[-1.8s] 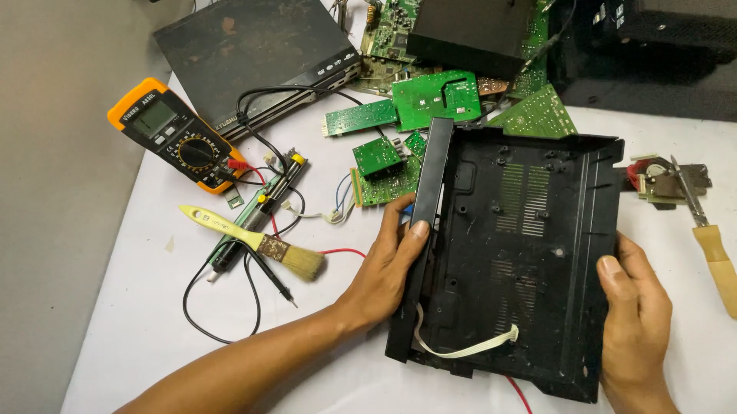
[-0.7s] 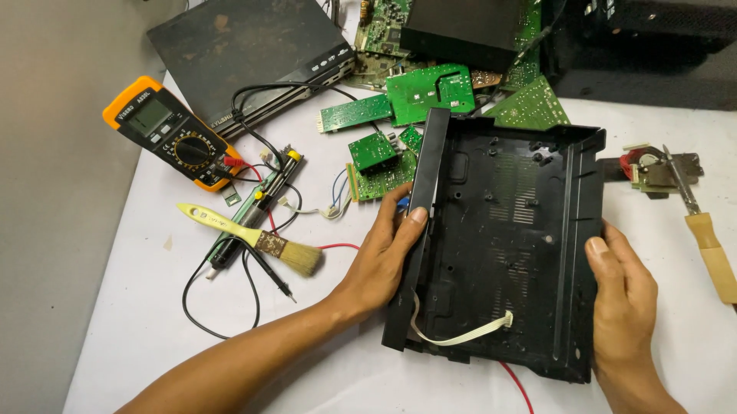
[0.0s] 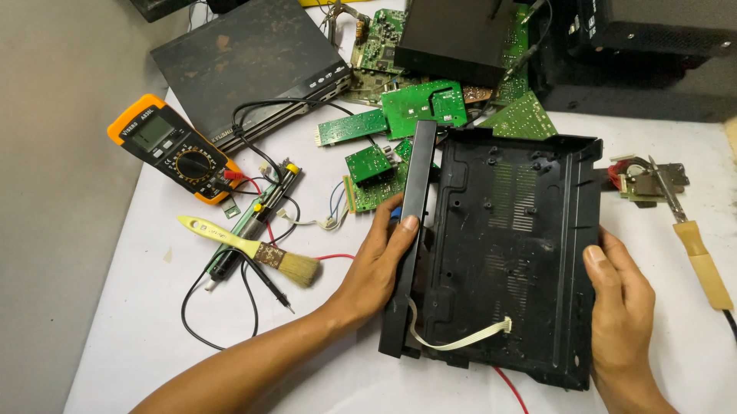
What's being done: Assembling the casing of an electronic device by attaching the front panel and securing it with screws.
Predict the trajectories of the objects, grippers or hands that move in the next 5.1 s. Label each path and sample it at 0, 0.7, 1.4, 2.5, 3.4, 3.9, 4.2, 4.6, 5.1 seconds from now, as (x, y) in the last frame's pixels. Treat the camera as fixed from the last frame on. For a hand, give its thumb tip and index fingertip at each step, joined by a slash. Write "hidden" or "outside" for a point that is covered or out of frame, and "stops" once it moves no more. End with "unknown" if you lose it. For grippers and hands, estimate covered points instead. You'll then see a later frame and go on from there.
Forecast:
right hand: (595, 250)/(578, 221) (593, 250)/(575, 223) (584, 250)/(568, 221) (596, 255)/(577, 215) (591, 257)/(565, 216) (592, 260)/(590, 206) (587, 257)/(583, 208) (592, 254)/(584, 203) (585, 254)/(579, 209)

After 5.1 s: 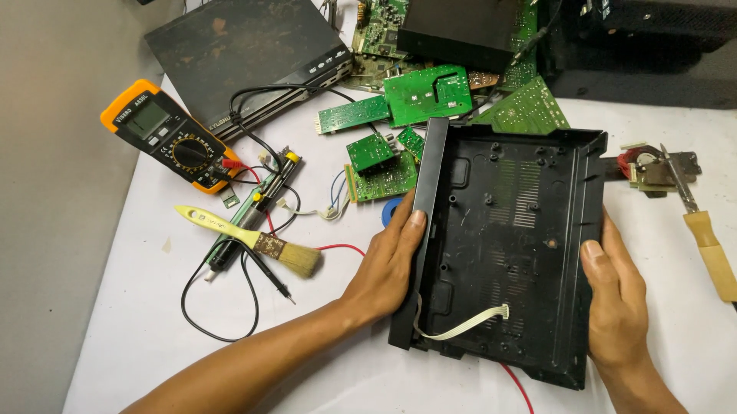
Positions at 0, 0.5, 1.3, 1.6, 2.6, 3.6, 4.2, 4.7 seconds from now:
black plastic casing tray: (514, 250) (522, 249) (530, 244) (527, 248) (528, 250) (517, 246) stops
black front panel with circuit board and ribbon cable: (419, 233) (423, 233) (425, 224) (420, 229) (425, 233) (424, 229) (430, 224) (429, 222)
left hand: (418, 214)/(424, 184) (420, 215)/(430, 187) (418, 214)/(438, 211) (414, 224)/(405, 211) (422, 228)/(416, 217) (418, 209)/(435, 236) (430, 215)/(444, 223) (430, 214)/(433, 236)
right hand: (594, 244)/(588, 197) (606, 244)/(595, 193) (611, 249)/(614, 187) (610, 256)/(615, 195) (609, 260)/(616, 196) (603, 242)/(594, 200) (606, 235)/(595, 202) (609, 236)/(600, 205)

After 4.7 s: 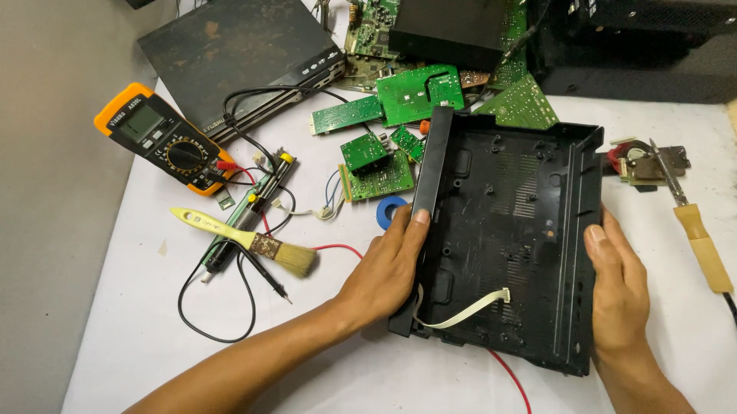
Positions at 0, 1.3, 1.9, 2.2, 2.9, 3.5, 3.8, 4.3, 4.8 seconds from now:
black plastic casing tray: (514, 239) (524, 222) (516, 225) (526, 226) (516, 225) (526, 236) (539, 241) (537, 242) (531, 247)
black front panel with circuit board and ribbon cable: (423, 221) (434, 216) (433, 217) (439, 220) (428, 217) (421, 223) stops
left hand: (422, 212)/(426, 234) (440, 222)/(442, 201) (436, 225)/(444, 208) (443, 229)/(449, 210) (432, 221)/(440, 204) (422, 228)/(413, 205) (409, 212)/(448, 231) (414, 211)/(430, 189) (420, 219)/(436, 193)
right hand: (599, 231)/(591, 200) (478, 313)/(472, 311) (466, 316)/(465, 301) (449, 332)/(449, 319) (538, 281)/(557, 250) (588, 262)/(594, 203) (599, 315)/(631, 202) (593, 331)/(611, 209) (574, 296)/(606, 202)

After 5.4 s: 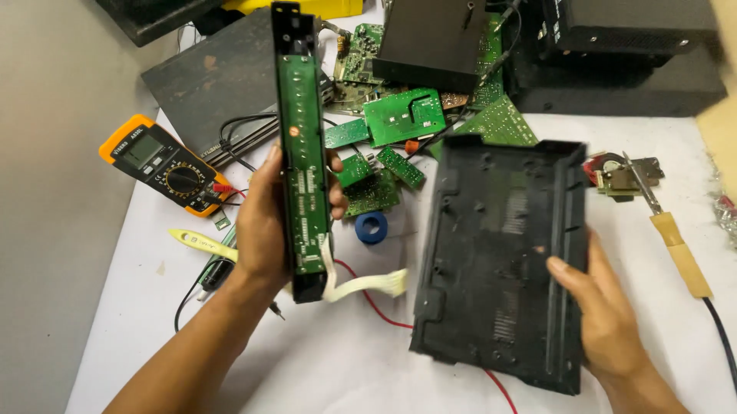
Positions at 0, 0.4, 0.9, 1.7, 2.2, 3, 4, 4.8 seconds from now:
black plastic casing tray: (504, 260) (375, 249) (316, 216) (374, 92) (313, 114) (276, 110) stops
black front panel with circuit board and ribbon cable: (302, 155) (225, 147) (223, 169) (218, 152) (206, 140) (320, 204) (297, 199) (278, 179)
small square green circuit board: (356, 171) (356, 171) (356, 171) (356, 171) hidden hidden (377, 201) (345, 205)
green circuit board with yellow edge: (371, 197) (371, 197) (371, 197) (371, 197) (371, 197) (371, 197) (362, 215) (352, 230)
left hand: (278, 148)/(316, 146) (184, 114)/(245, 128) (177, 128)/(243, 138) (175, 105)/(241, 114) (168, 96)/(224, 97) (321, 165)/(335, 181) (305, 168)/(327, 158) (275, 142)/(313, 136)
right hand: (557, 261)/(550, 219) (412, 232)/(434, 173) (323, 210)/(347, 148) (404, 83)/(458, 50) (365, 198)/(368, 177) (423, 167)/(414, 167) (391, 212)/(385, 181) (432, 148)/(422, 139)

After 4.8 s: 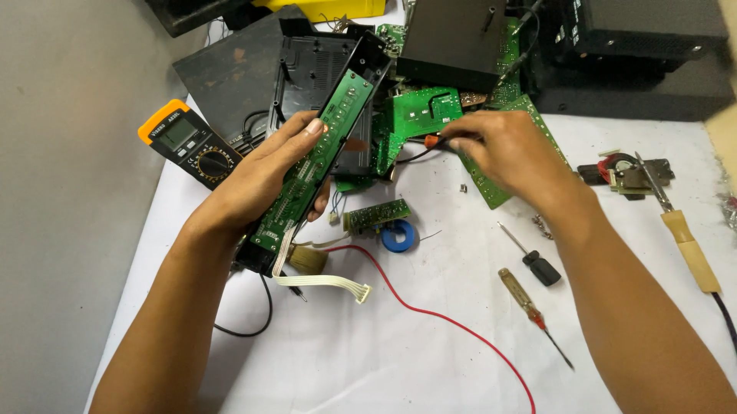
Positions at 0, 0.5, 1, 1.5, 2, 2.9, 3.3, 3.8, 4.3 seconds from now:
black front panel with circuit board and ribbon cable: (317, 159) (319, 161) (319, 157) (356, 189) (393, 233) (438, 313) (439, 315) (436, 311) (433, 311)
small metal switch with blue wires: hidden (394, 169) (436, 110) (461, 159) (480, 198) (482, 248) (479, 252) (482, 252) (505, 256)
left hand: (320, 122)/(349, 122) (323, 127)/(347, 124) (321, 118)/(348, 118) (358, 146)/(386, 159) (400, 202)/(426, 196) (432, 305)/(448, 277) (434, 302)/(448, 276) (429, 296)/(453, 283) (429, 292)/(454, 280)
right hand: (456, 140)/(445, 132) (390, 188)/(398, 159) (428, 132)/(435, 90) (469, 198)/(468, 173) (467, 198)/(472, 188) (471, 247)/(481, 234) (469, 248)/(472, 235) (470, 252)/(473, 233) (500, 259)/(493, 244)

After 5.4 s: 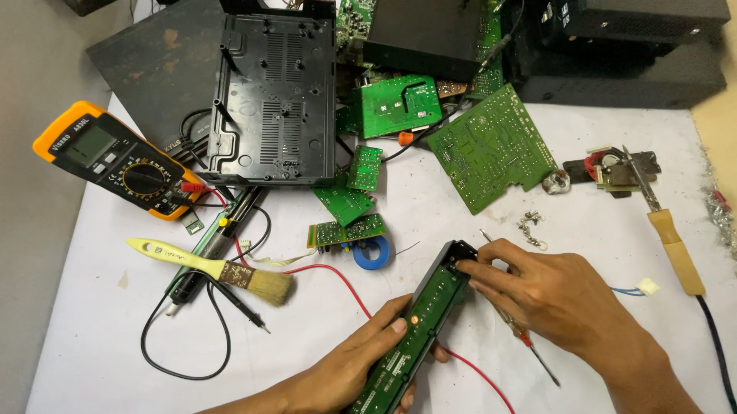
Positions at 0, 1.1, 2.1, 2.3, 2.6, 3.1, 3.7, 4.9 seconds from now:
black front panel with circuit board and ribbon cable: (412, 338) (413, 330) (422, 342) (426, 345) (424, 346) (429, 352) (422, 347) (418, 345)
small metal switch with blue wires: (472, 268) (477, 273) (455, 266) (455, 262) (453, 266) (466, 267) (462, 266) (453, 260)
left hand: (406, 321)/(428, 299) (396, 332)/(424, 288) (408, 363)/(418, 279) (411, 368)/(420, 280) (417, 362)/(422, 278) (420, 367)/(429, 286) (419, 364)/(427, 283) (412, 358)/(419, 278)
right hand: (479, 283)/(463, 265) (479, 295)/(472, 256) (457, 289)/(469, 266) (456, 284)/(469, 262) (455, 288)/(466, 266) (469, 286)/(479, 264) (468, 283)/(477, 266) (463, 267)/(469, 261)

